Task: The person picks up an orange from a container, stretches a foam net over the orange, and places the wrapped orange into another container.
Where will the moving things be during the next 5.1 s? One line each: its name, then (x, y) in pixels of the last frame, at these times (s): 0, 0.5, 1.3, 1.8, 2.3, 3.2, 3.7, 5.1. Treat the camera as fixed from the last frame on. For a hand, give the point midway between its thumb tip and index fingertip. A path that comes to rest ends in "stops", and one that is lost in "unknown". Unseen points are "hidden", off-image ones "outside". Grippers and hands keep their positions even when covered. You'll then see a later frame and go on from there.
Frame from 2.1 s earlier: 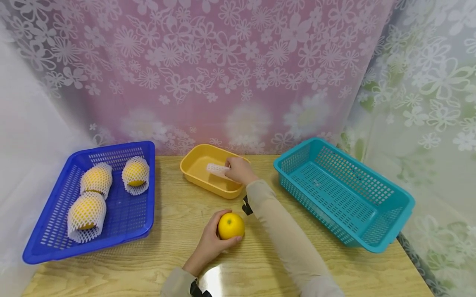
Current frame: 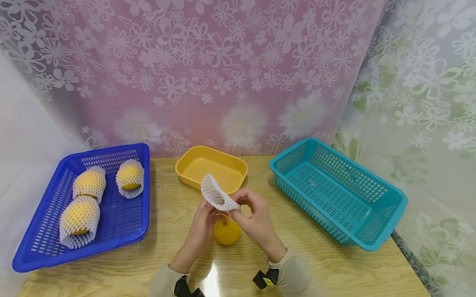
orange: (227, 232) (227, 232) (227, 232) (227, 232) (227, 232) (227, 232) (226, 226) (219, 220)
white foam net: (217, 196) (224, 220) (217, 231) (226, 233) (226, 226) (227, 229) (226, 229) (222, 224)
left hand: (223, 196) (227, 203) (230, 211) (225, 214) (216, 208) (217, 215) (216, 209) (230, 220)
right hand: (236, 205) (237, 216) (235, 222) (239, 212) (241, 208) (244, 212) (244, 212) (238, 211)

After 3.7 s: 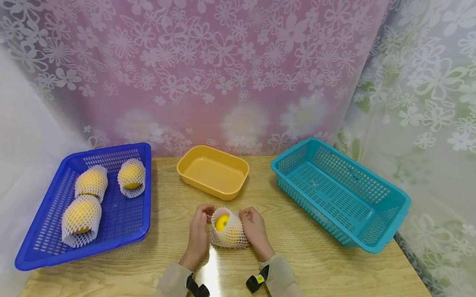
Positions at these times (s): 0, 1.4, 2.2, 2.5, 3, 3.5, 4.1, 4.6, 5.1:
orange: (227, 228) (220, 221) (220, 218) (221, 216) (214, 212) (218, 218) (219, 219) (221, 216) (225, 215)
white foam net: (228, 229) (223, 224) (222, 222) (222, 220) (217, 216) (222, 223) (220, 225) (221, 220) (223, 219)
left hand: (217, 209) (232, 220) (227, 219) (227, 218) (223, 213) (227, 215) (216, 210) stops
right hand: (246, 212) (239, 212) (239, 211) (238, 211) (237, 213) (238, 210) (235, 212) (237, 211) (240, 210)

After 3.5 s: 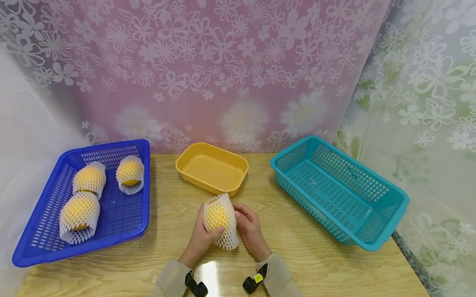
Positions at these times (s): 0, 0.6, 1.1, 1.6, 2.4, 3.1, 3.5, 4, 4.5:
orange: (217, 217) (217, 218) (219, 215) (221, 214) (221, 210) (180, 206) (135, 204) (107, 199) (119, 202)
white foam net: (221, 220) (219, 222) (220, 218) (222, 217) (221, 215) (180, 210) (135, 207) (108, 201) (120, 203)
left hand: (226, 213) (215, 208) (211, 207) (215, 206) (221, 205) (184, 203) (140, 200) (115, 195) (121, 199)
right hand: (237, 207) (234, 210) (236, 209) (239, 207) (234, 206) (202, 188) (178, 177) (155, 189) (153, 198)

